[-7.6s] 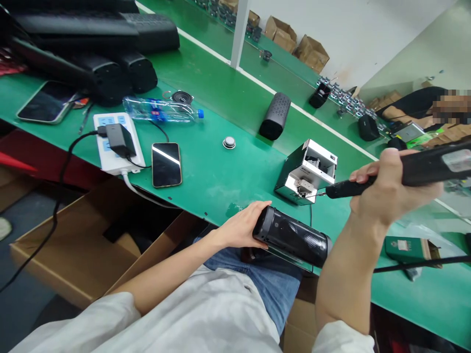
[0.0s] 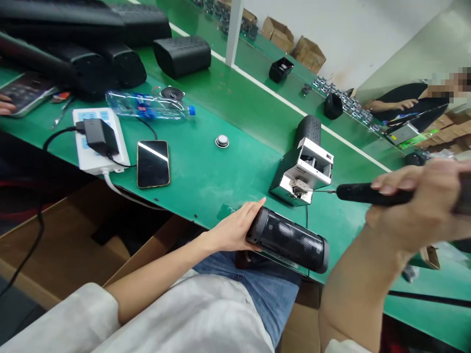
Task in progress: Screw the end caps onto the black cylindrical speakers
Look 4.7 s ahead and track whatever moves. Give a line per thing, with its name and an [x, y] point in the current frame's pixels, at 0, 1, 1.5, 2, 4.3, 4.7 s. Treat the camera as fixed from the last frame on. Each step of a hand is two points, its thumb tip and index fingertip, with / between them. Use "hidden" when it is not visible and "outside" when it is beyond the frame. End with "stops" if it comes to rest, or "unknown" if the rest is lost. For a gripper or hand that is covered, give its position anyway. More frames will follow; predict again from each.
black electric screwdriver: [423, 193] [426, 181] [446, 184] outside hidden [389, 149]
right hand: [439, 164]/[444, 172] [414, 155]/[419, 162] unknown

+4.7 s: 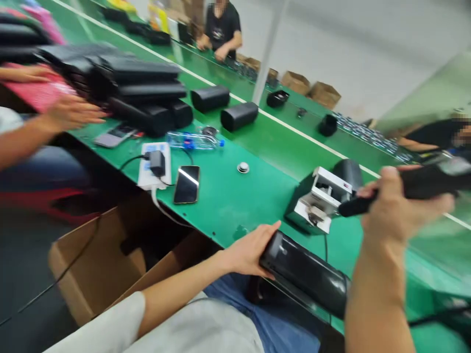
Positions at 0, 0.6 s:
black electric screwdriver: [405, 184] [431, 190]
right hand: [387, 163]/[412, 171] [399, 177]/[412, 179]

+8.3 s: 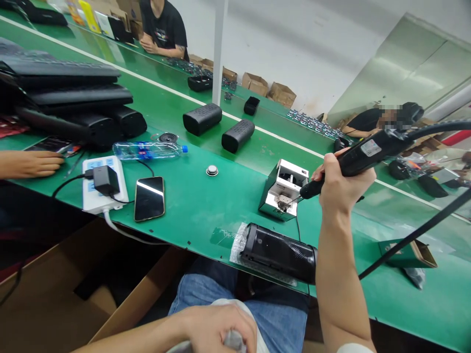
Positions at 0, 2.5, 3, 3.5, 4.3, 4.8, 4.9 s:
black electric screwdriver: [353, 161] hidden hidden [368, 282] [392, 279] [392, 292] [391, 298]

